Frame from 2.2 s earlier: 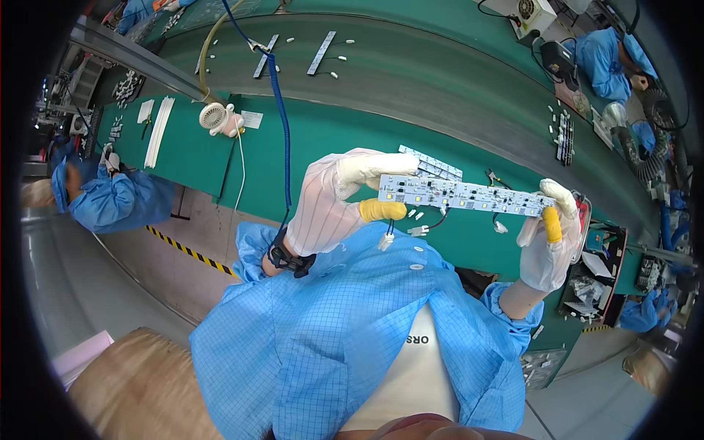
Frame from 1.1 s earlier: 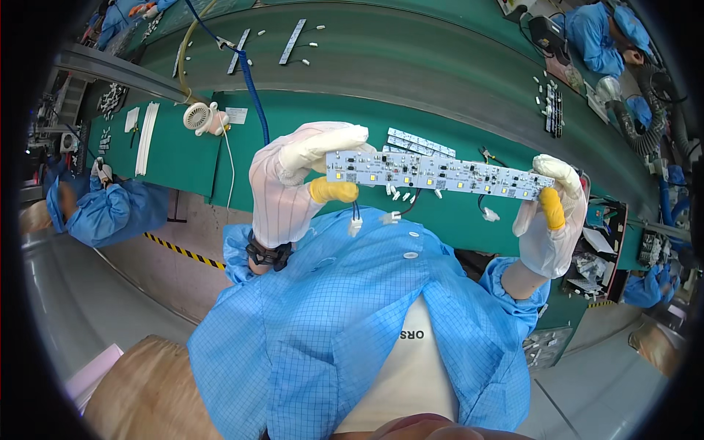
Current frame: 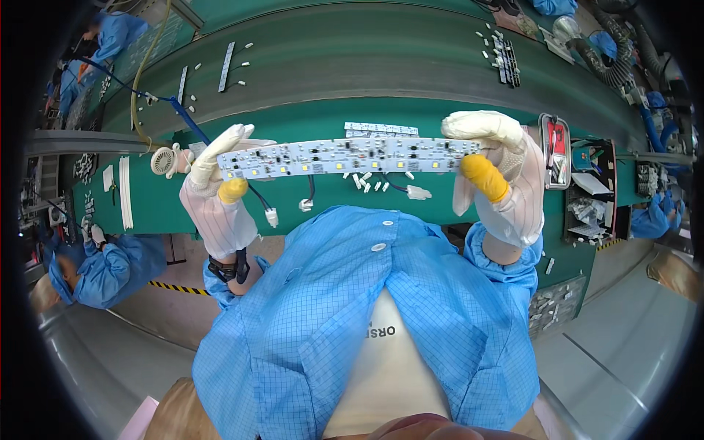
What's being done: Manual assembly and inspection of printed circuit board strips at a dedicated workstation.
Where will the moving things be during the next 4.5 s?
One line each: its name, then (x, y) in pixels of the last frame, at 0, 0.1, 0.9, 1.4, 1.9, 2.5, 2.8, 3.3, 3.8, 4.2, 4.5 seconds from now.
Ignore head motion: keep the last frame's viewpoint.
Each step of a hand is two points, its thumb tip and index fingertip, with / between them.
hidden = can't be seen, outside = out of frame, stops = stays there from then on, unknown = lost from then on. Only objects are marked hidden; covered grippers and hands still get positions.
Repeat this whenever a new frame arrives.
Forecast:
white LED circuit board strip: (350, 155) (349, 153) (371, 118) (382, 118) stops
short circuit board segment: hidden hidden (438, 105) (450, 143) (400, 143) (407, 143) (436, 118) (461, 128) (446, 139) (436, 140) (427, 145)
tiny red sticker: hidden hidden hidden hidden hidden hidden hidden (453, 153) (447, 162) (440, 159) (436, 159)
left hand: (237, 167)/(236, 128) (238, 154)/(237, 123) (341, 132)/(340, 107) (374, 130)/(371, 112) (366, 155)/(369, 153) (373, 151)/(374, 152) (386, 133)/(391, 133) (395, 151)/(396, 140) (398, 158)/(395, 143) (393, 159)/(388, 144) (384, 163)/(382, 145)
right hand: (467, 159)/(456, 122) (475, 170)/(454, 121) (440, 116)/(441, 104) (421, 155)/(421, 146) (515, 144)/(527, 137) (513, 142)/(529, 138) (502, 138)/(522, 117) (457, 166)/(475, 103) (459, 165)/(461, 114) (456, 161)/(451, 116) (446, 154)/(467, 89)

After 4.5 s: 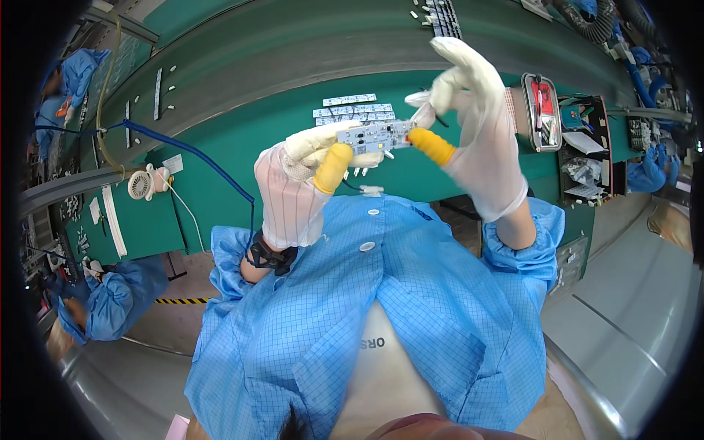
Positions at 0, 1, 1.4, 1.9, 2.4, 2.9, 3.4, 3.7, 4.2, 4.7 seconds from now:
short circuit board segment: (375, 136) (560, 228) (565, 224) hidden hidden hidden hidden hidden hidden hidden
bunch of wired circuit board strips: (442, 18) (442, 18) (442, 18) (430, 9) (400, 22) (340, 93) (346, 98) stops
white LED circuit board strip: hidden hidden hidden hidden hidden hidden (348, 76) (343, 79) (316, 136) (347, 146)
left hand: (347, 153)/(343, 133) (368, 158)/(374, 148) (358, 162)/(366, 154) (320, 166)/(326, 145) (364, 129)/(353, 102) (323, 137)/(324, 134) (315, 139)/(326, 138) (305, 144)/(317, 140) (213, 172)/(255, 120) (265, 226)/(248, 143)
right hand: (417, 132)/(431, 54) (558, 235)/(554, 232) (490, 135)/(488, 121) (410, 34)/(439, 17) (415, 50)/(410, 40) (374, 109)/(358, 99) (384, 79)/(376, 68) (375, 74)/(373, 69) (418, 105)/(415, 77) (494, 111)/(475, 71)

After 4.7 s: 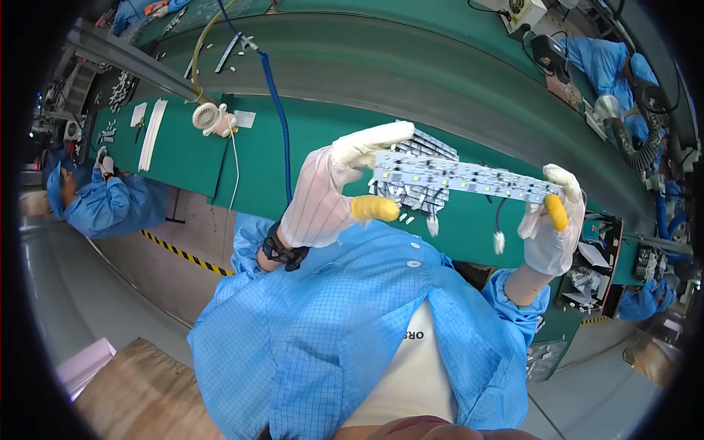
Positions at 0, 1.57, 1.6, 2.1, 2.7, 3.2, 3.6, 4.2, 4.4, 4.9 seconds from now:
white LED circuit board strip: (466, 178) (436, 187) (436, 187) (426, 181) (424, 173) (446, 169) (437, 163) (438, 153) (431, 159) (438, 151)
left hand: (404, 202)/(405, 139) (358, 188)/(356, 138) (356, 187)/(355, 138) (338, 153)/(332, 111) (328, 145)/(326, 104) (368, 187)/(360, 121) (356, 147)/(345, 99) (356, 133)/(346, 97) (354, 127)/(344, 91) (351, 135)/(363, 123)
right hand: (554, 195)/(549, 166) (551, 216)/(546, 180) (551, 216)/(543, 180) (533, 226)/(536, 180) (536, 219)/(528, 180) (548, 188)/(533, 153) (542, 212)/(529, 171) (543, 203)/(522, 167) (546, 221)/(517, 170) (548, 173)/(517, 165)

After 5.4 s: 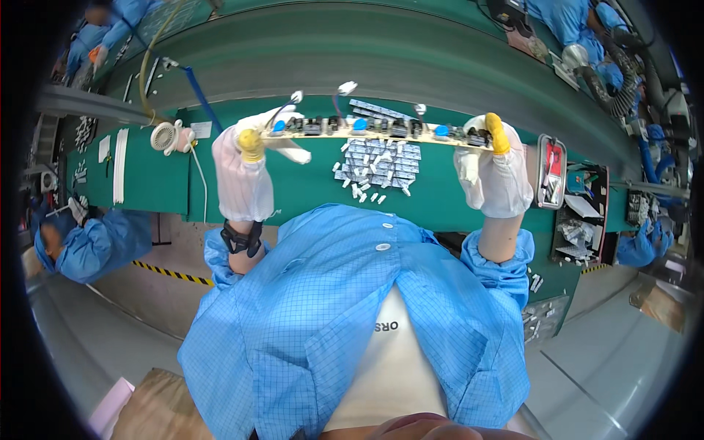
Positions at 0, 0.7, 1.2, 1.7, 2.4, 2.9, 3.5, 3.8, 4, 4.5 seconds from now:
white LED circuit board strip: (376, 130) (377, 105) (291, 39) stops
white LED circuit board strip: hidden hidden (380, 115) (389, 101) (403, 121) (390, 125) (389, 122) (385, 121) (375, 121) (384, 123)
left hand: (269, 131)/(277, 115) (310, 94)/(327, 90) (300, 106)/(293, 90) (311, 83)/(341, 82) (325, 138)/(317, 102) (286, 141)/(288, 99) (271, 108)/(275, 86) (267, 116)/(268, 82) (265, 132)/(260, 83) (310, 157)/(299, 98)
right hand: (497, 125)/(469, 129) (460, 114)/(439, 90) (414, 125)/(414, 117) (476, 97)/(463, 86) (529, 123)/(500, 93) (511, 140)/(494, 111) (514, 153)/(478, 112) (501, 150)/(483, 110) (499, 138)/(485, 106) (507, 127)/(479, 84)

